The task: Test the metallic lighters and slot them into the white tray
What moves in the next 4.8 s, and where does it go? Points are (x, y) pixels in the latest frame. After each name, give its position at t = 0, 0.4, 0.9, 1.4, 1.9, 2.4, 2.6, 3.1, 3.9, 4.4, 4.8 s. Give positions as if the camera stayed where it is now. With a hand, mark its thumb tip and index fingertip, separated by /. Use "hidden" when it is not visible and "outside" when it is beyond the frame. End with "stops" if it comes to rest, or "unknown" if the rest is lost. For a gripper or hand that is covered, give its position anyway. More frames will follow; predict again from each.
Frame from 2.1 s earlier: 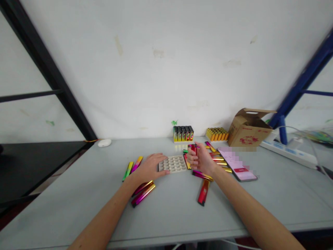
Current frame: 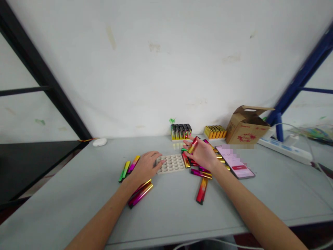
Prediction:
red and gold metallic lighter: (193, 145) (192, 144) (175, 155) (155, 150) (157, 156) (156, 156) (156, 156) (156, 156) (156, 156) (156, 156) (155, 154)
left hand: (163, 160)/(163, 156) (164, 158)/(164, 154) (178, 164)/(179, 158) (160, 148)/(163, 149) (155, 145)/(163, 158) (157, 149)/(158, 155) (157, 151)/(158, 155) (157, 151)/(158, 155) (157, 152)/(157, 155) (157, 151)/(158, 155) (156, 148)/(157, 151)
right hand: (196, 138)/(190, 137) (195, 137)/(188, 137) (174, 159)/(172, 154) (191, 140)/(183, 144) (194, 139)/(184, 146) (195, 139)/(183, 148) (194, 139)/(183, 148) (194, 139)/(183, 147) (194, 139)/(184, 147) (196, 138)/(185, 146) (197, 136)/(185, 143)

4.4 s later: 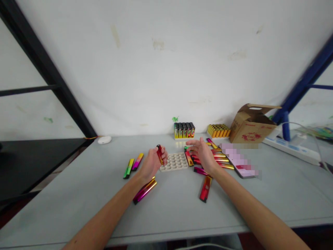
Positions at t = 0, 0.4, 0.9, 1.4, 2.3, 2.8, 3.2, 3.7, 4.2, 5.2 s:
red and gold metallic lighter: (160, 154) (159, 152) (155, 147) (159, 150) (153, 147) (157, 146) (160, 150) (161, 151) (158, 147) (162, 152)
left hand: (161, 149)/(162, 153) (160, 146)/(161, 150) (160, 144)/(161, 144) (164, 150)/(162, 147) (158, 143)/(155, 146) (160, 145)/(158, 144) (163, 148)/(161, 147) (164, 150)/(164, 148) (161, 147)/(161, 145) (165, 153)/(166, 151)
right hand: (200, 137)/(189, 144) (201, 135)/(189, 142) (200, 137)/(190, 143) (179, 166)/(177, 159) (179, 167)/(177, 159) (179, 167)/(176, 159) (179, 167)/(177, 159) (179, 167)/(177, 160) (179, 167)/(177, 160) (181, 164)/(178, 157)

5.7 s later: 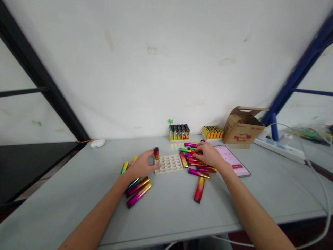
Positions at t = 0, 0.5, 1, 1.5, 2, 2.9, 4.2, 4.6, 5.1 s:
red and gold metallic lighter: hidden (193, 144) (189, 149) (185, 153) (175, 161) (148, 154) (154, 156) (159, 154) (167, 155)
left hand: (162, 164)/(159, 154) (162, 170)/(160, 159) (162, 170)/(160, 157) (157, 160)/(150, 139) (175, 169)/(175, 163) (149, 146)/(149, 159) (156, 150)/(156, 159) (160, 150)/(162, 151) (171, 160)/(173, 158)
right hand: (193, 154)/(196, 155) (189, 143)/(190, 144) (191, 139)/(185, 148) (185, 146)/(184, 150) (177, 157)/(177, 155) (183, 146)/(180, 149) (180, 152)/(179, 152) (179, 152)/(178, 153) (168, 154)/(167, 152)

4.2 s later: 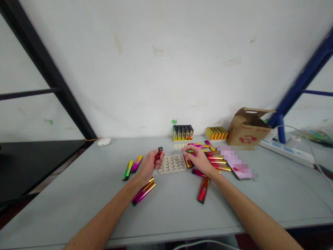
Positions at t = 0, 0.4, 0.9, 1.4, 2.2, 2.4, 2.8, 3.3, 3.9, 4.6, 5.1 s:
red and gold metallic lighter: (158, 156) (163, 154) (170, 155) (174, 149) (168, 151) stops
red and gold metallic lighter: (203, 190) (203, 190) (203, 190) (203, 190) (203, 190) (203, 190) (203, 190) (204, 190) (194, 188) (187, 147) (185, 144)
left hand: (161, 150)/(161, 159) (165, 149)/(167, 151) (176, 160)/(177, 158) (151, 143)/(154, 145) (161, 160)/(163, 157) (162, 159)/(164, 157) (162, 159)/(164, 157) (161, 158)/(163, 155) (161, 158)/(163, 155) (161, 158)/(162, 154) (161, 158)/(160, 154)
right hand: (184, 152)/(183, 152) (183, 152)/(182, 153) (173, 154)/(172, 152) (176, 147)/(174, 147) (168, 149)/(166, 147) (168, 149)/(167, 147) (166, 152)/(164, 151) (206, 185)/(193, 182) (196, 194)/(190, 193) (182, 145)/(182, 145) (184, 140)/(183, 140)

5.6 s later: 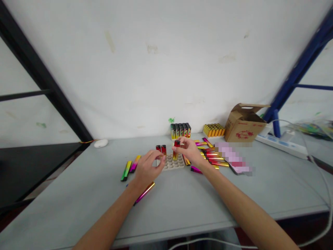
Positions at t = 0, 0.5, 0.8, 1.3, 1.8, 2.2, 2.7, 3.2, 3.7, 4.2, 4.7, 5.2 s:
red and gold metallic lighter: (176, 150) (165, 156) (158, 154) (155, 156) (154, 158) (155, 158) (157, 158) (158, 157) (168, 160) (175, 145) (172, 149) (171, 150)
left hand: (162, 157)/(162, 158) (167, 161)/(168, 156) (165, 156)/(165, 157) (157, 149)/(162, 155) (155, 146)/(156, 161) (156, 150)/(155, 162) (159, 152)/(159, 158) (158, 150)/(161, 155) (173, 158)/(173, 156) (169, 158)/(171, 156) (159, 154)/(153, 144) (164, 162)/(162, 154)
right hand: (173, 149)/(181, 148) (164, 155)/(171, 152) (180, 140)/(178, 143) (179, 152)/(176, 150) (176, 156)/(174, 153) (175, 157)/(174, 155) (175, 157)/(174, 154) (177, 155)/(175, 152) (171, 151)/(169, 151) (180, 140)/(177, 140) (174, 148)/(171, 145) (174, 148)/(171, 145)

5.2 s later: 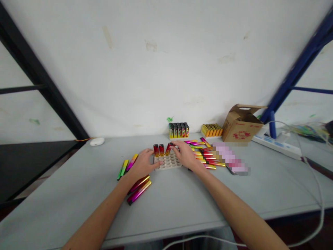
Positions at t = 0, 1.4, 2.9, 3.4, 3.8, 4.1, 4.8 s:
red and gold metallic lighter: hidden (179, 158) (187, 145) (182, 146) (183, 146) (183, 145) (180, 146)
left hand: (161, 162)/(159, 154) (158, 169)/(155, 151) (164, 168)/(160, 151) stops
right hand: (171, 147)/(168, 145) (177, 156)/(182, 158) (185, 135)/(189, 148) (179, 138)/(183, 149) (179, 139)/(183, 149) (181, 137)/(184, 149) (178, 141)/(174, 145)

